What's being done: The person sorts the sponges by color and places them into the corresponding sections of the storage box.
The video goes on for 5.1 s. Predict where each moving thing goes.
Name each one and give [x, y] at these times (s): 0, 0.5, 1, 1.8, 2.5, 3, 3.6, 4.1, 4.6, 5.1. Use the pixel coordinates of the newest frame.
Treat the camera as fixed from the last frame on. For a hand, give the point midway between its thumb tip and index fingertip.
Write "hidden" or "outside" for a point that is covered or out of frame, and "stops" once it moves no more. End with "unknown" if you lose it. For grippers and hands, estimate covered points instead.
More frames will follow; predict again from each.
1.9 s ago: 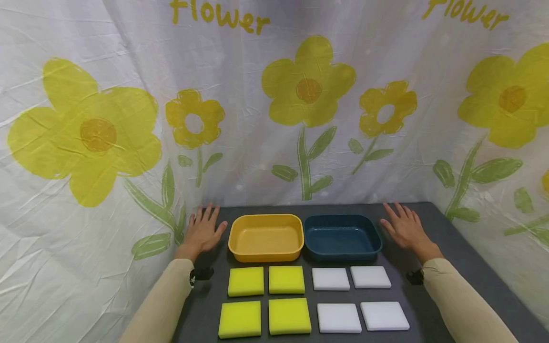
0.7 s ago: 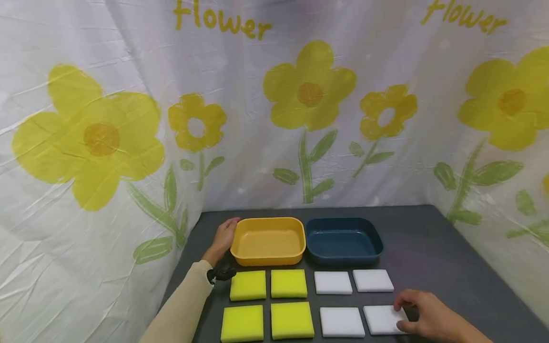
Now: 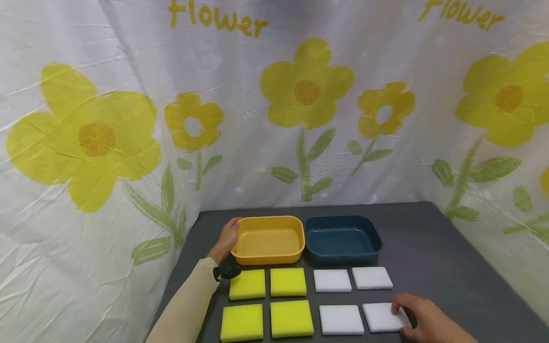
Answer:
white sponge: [385, 316] [353, 252] [285, 227] [260, 239] [252, 243] stops
right hand: [390, 320] [356, 259] [287, 232] [263, 240] [255, 244] [257, 243] [276, 234] [296, 236] [319, 246] [336, 273]

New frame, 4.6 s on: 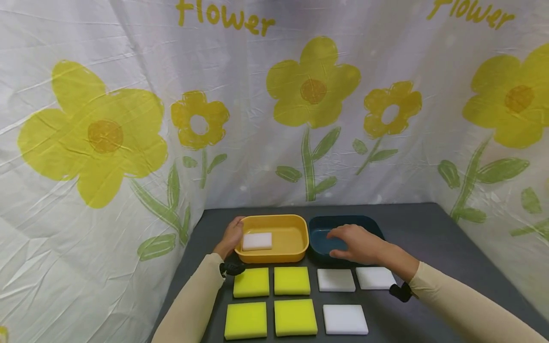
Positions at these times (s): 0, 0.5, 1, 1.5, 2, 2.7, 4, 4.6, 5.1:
white sponge: [345, 319] [345, 319] [345, 319] [343, 319] [347, 297] [332, 260] [283, 234] [266, 234] [258, 236]
right hand: [323, 246] [340, 273] [346, 306] [346, 325] [350, 302] [335, 265] [285, 238] [268, 237] [262, 236]

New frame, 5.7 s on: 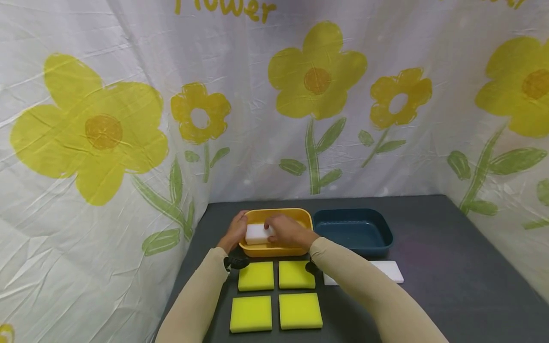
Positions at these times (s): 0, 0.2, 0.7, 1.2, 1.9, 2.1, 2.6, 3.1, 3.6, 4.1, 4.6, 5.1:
right hand: [262, 234] [262, 232] [278, 225] [303, 216] [349, 211] [361, 216] [383, 235] [388, 250] [388, 266] [383, 273] [382, 269] [376, 259]

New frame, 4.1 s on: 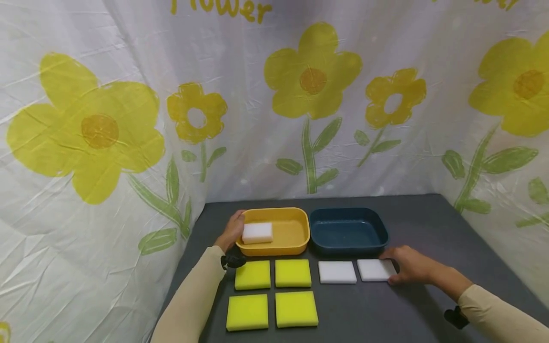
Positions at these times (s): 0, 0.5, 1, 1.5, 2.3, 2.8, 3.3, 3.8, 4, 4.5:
white sponge: [377, 270] [376, 266] [371, 256] [350, 237] [318, 218] [300, 219] [292, 222] [289, 225] [288, 228] [288, 231]
right hand: [378, 271] [377, 267] [371, 257] [351, 237] [318, 219] [300, 220] [292, 222] [291, 225] [290, 227] [290, 231]

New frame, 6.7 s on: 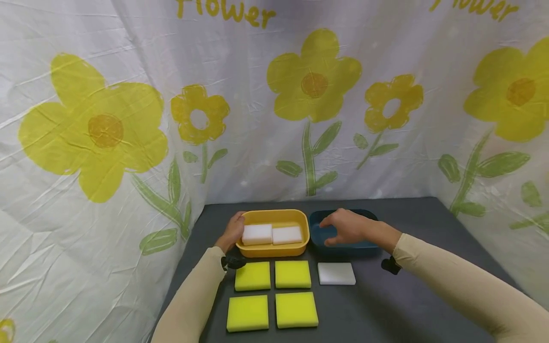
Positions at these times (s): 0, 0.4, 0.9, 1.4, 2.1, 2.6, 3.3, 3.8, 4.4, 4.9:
white sponge: [336, 273] [336, 273] [336, 273] [334, 273] [332, 273] [333, 269] [327, 257] [320, 241] [307, 225] [295, 225]
right hand: [316, 236] [322, 249] [324, 262] [326, 272] [325, 275] [326, 270] [320, 257] [313, 241] [300, 226] [289, 225]

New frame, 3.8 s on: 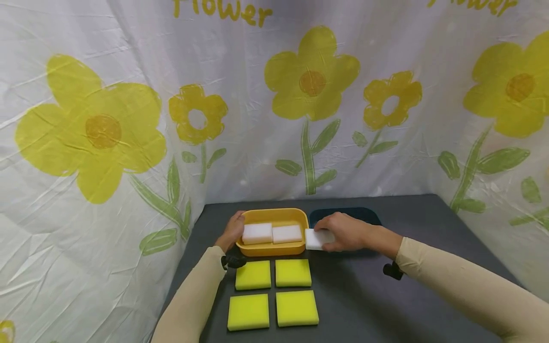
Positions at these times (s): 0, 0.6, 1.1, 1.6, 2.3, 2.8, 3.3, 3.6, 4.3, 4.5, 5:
white sponge: [320, 239] [306, 224] [294, 224] [288, 225] [287, 227] [285, 230] [286, 231] [285, 231] [287, 230] stops
right hand: [312, 239] [300, 225] [288, 224] [281, 226] [281, 228] [280, 231] [279, 231] [278, 230] [280, 227] [284, 224] [305, 209]

